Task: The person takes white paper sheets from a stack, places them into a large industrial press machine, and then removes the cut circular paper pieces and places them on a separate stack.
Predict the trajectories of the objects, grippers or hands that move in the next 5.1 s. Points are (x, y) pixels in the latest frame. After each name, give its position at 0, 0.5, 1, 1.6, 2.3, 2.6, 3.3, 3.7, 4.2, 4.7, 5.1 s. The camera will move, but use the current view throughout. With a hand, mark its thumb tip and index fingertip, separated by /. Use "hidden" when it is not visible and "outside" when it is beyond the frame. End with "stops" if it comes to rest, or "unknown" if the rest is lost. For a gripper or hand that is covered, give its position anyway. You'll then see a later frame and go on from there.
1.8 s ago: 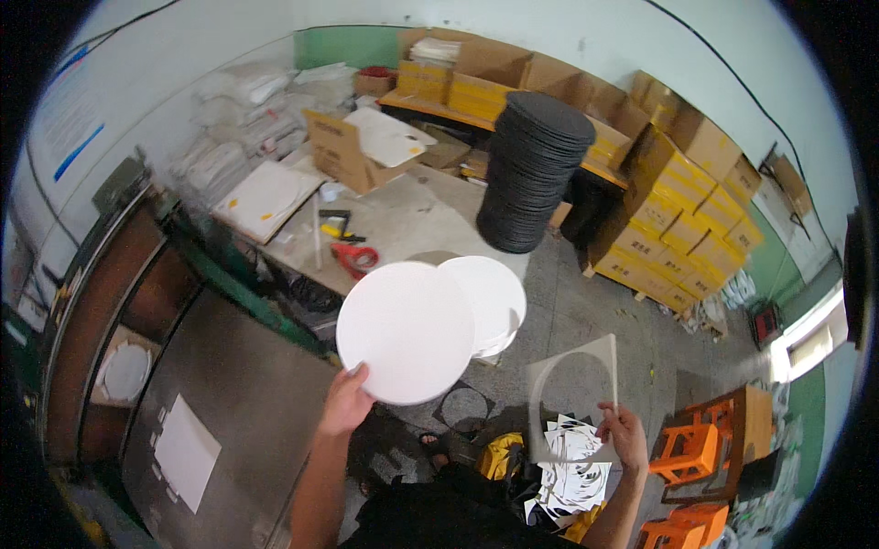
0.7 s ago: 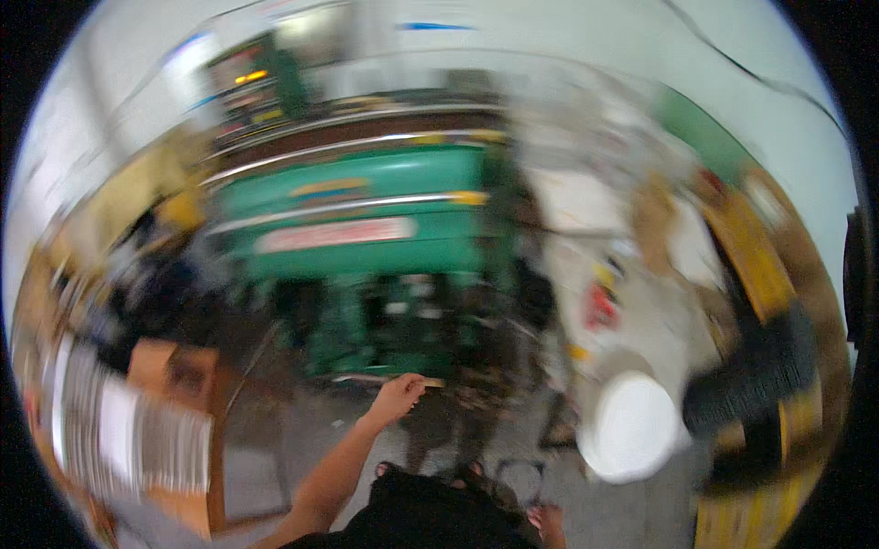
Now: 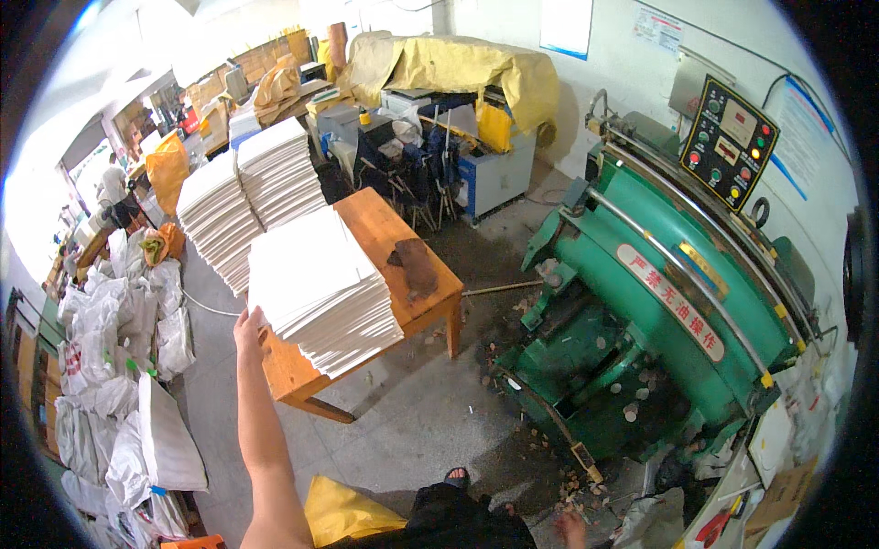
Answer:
white paper sheet: (651, 349) (651, 349) (651, 349) (678, 349) (684, 498) (671, 498) outside outside outside stops
white paper sheet: (302, 266) (280, 330) (561, 399) (629, 400) (648, 349) (637, 349) (657, 366) (657, 366) hidden hidden hidden
white paper sheet: hidden hidden hidden hidden hidden hidden hidden hidden hidden (319, 279) (297, 271)
left hand: (256, 308)/(258, 309) (238, 364)/(244, 357) (474, 407)/(471, 391) (580, 420)/(583, 416) (655, 391)/(657, 366) (656, 388)/(661, 367) (658, 522)/(663, 520) outside outside (568, 443)/(567, 432) (257, 321)/(253, 323)
right hand: (561, 507)/(557, 509) (547, 517)/(547, 519) (682, 390)/(679, 390) (689, 378)/(686, 373) (675, 546)/(682, 538) outside/(665, 547) outside unknown

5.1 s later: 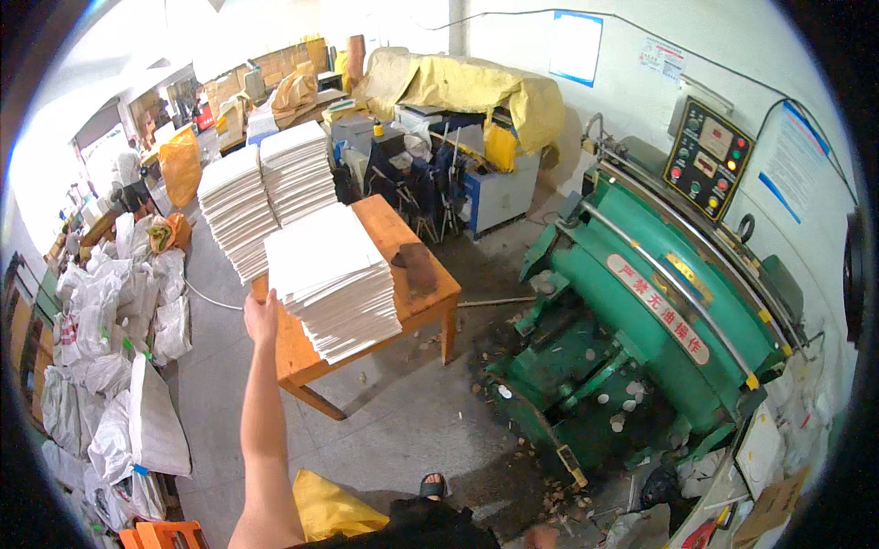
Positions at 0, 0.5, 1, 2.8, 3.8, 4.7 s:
white paper sheet: hidden hidden hidden (661, 500) outside outside
white paper sheet: (319, 251) (294, 300) (460, 259) (637, 353) (683, 397) hidden
left hand: (272, 296)/(268, 298) (260, 326)/(266, 322) (387, 284)/(392, 275) (647, 395)/(656, 368) outside outside
right hand: (533, 525)/(530, 528) (511, 511)/(509, 514) (584, 460)/(582, 454) outside outside outside

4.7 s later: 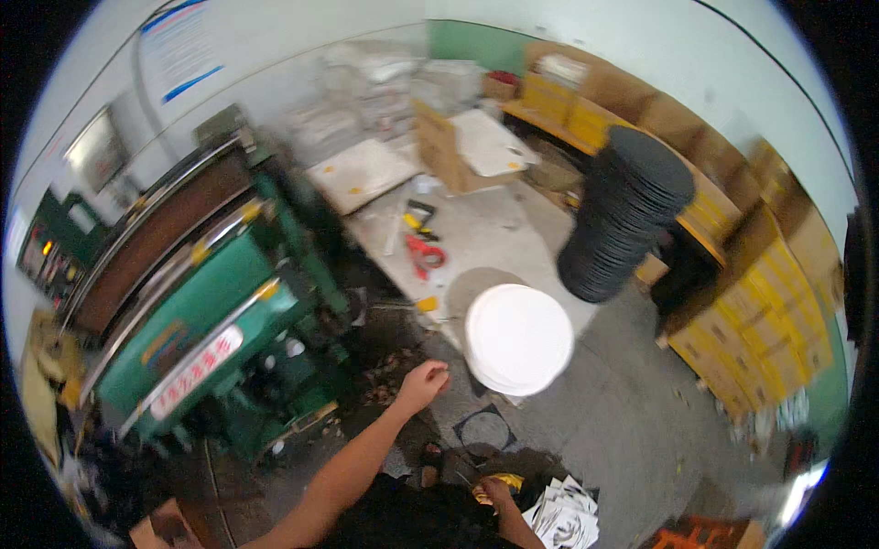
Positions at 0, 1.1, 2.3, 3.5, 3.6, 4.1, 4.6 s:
white paper sheet: hidden hidden (200, 366) (330, 384) (338, 392) (341, 420) (509, 318)
white paper sheet: hidden hidden (232, 476) (205, 366) (202, 363) stops
right hand: (482, 482)/(480, 485) (341, 482)/(346, 483) (231, 342)/(235, 343) (361, 389)/(368, 378) (365, 409)/(372, 397) (399, 457)/(402, 447) (603, 515)/(605, 514)

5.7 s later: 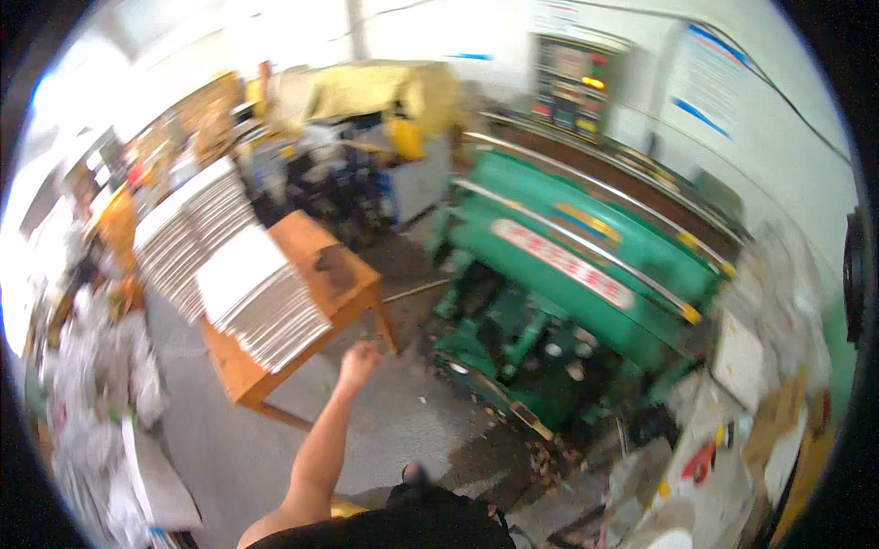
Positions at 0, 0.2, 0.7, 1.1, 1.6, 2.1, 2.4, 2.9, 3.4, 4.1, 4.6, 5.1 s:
white paper sheet: (557, 295) (557, 295) (557, 295) (557, 295) (557, 295) (547, 298) (585, 283) (638, 409) (612, 426) (618, 506) outside outside
white paper sheet: (242, 272) (242, 272) (240, 285) (214, 308) (437, 331) (466, 385) (527, 339) (556, 307) (549, 304) (556, 295) stops
left hand: (378, 356)/(380, 351) (241, 326)/(233, 324) (212, 335)/(214, 337) (196, 330)/(200, 324) (380, 343)/(386, 335) (421, 397)/(429, 392) (504, 361)/(509, 359) (541, 341)/(537, 336) (582, 333)/(583, 314) (598, 465)/(604, 467) outside (610, 514)/(609, 512)
right hand: (559, 535)/(555, 536) (535, 494)/(533, 496) (465, 463)/(466, 466) (486, 476)/(487, 481) (585, 348)/(580, 345) (575, 318)/(573, 321) (608, 314)/(605, 312) (642, 462)/(646, 458) (606, 487)/(615, 480) outside outside outside

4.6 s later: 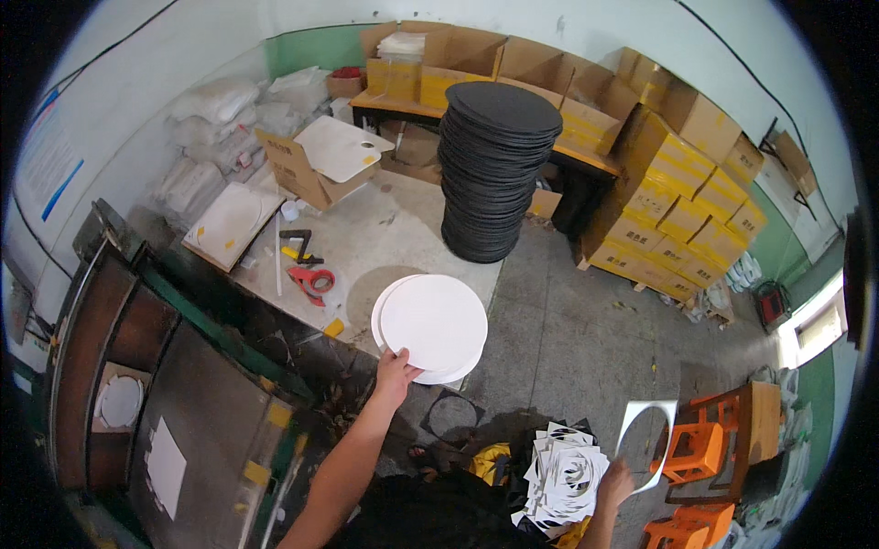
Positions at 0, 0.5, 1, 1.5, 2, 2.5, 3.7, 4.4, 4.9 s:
white paper sheet: (166, 465) (166, 465) (166, 465) (166, 465) (166, 465) (166, 465) (225, 423) (243, 471) (299, 465)
white paper sheet: hidden hidden hidden hidden hidden outside (174, 476) stops
left hand: (406, 348)/(406, 340) (350, 413)/(352, 407) unknown
right hand: (612, 466)/(614, 468) (468, 428)/(466, 430) (375, 472)/(378, 468) (343, 505)/(345, 496) (351, 499)/(355, 496) (185, 468)/(188, 462) (284, 402)/(281, 395) (322, 467)/(321, 452) (383, 463)/(377, 455)

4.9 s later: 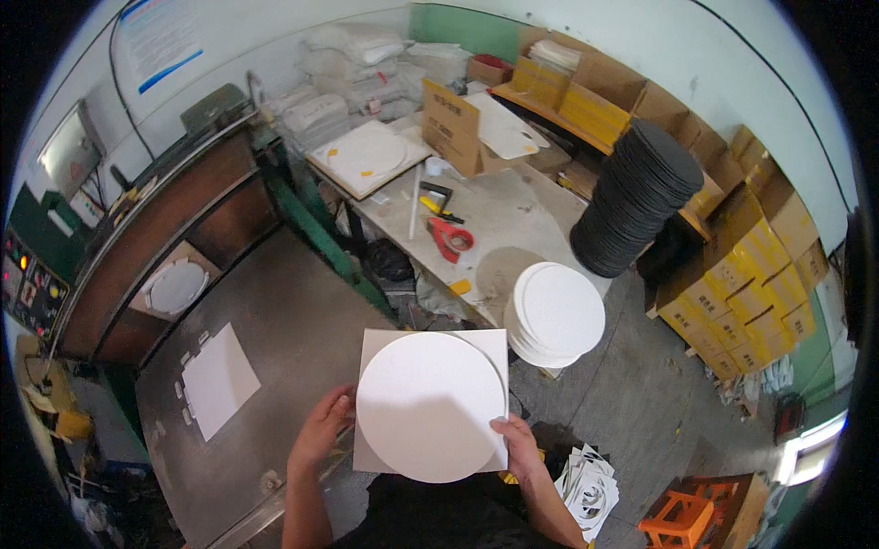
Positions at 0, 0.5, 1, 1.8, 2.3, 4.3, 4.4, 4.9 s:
white paper sheet: (431, 405) (524, 365) (572, 306) hidden hidden (542, 307) stops
paper offcut with round hole: hidden (568, 429) (643, 502) hidden hidden hidden hidden hidden
white paper sheet: (220, 380) (220, 380) hidden hidden hidden (323, 313) (349, 341) (369, 406)
left hand: (344, 398)/(353, 391) (476, 367)/(476, 354) (527, 315)/(523, 311) outside unknown
right hand: (494, 424)/(486, 415) (591, 446)/(584, 443) (617, 506)/(622, 508) (464, 418)/(464, 417) (389, 465)/(391, 460) (387, 312)/(386, 301) (416, 347)/(416, 329) (447, 433)/(449, 412)

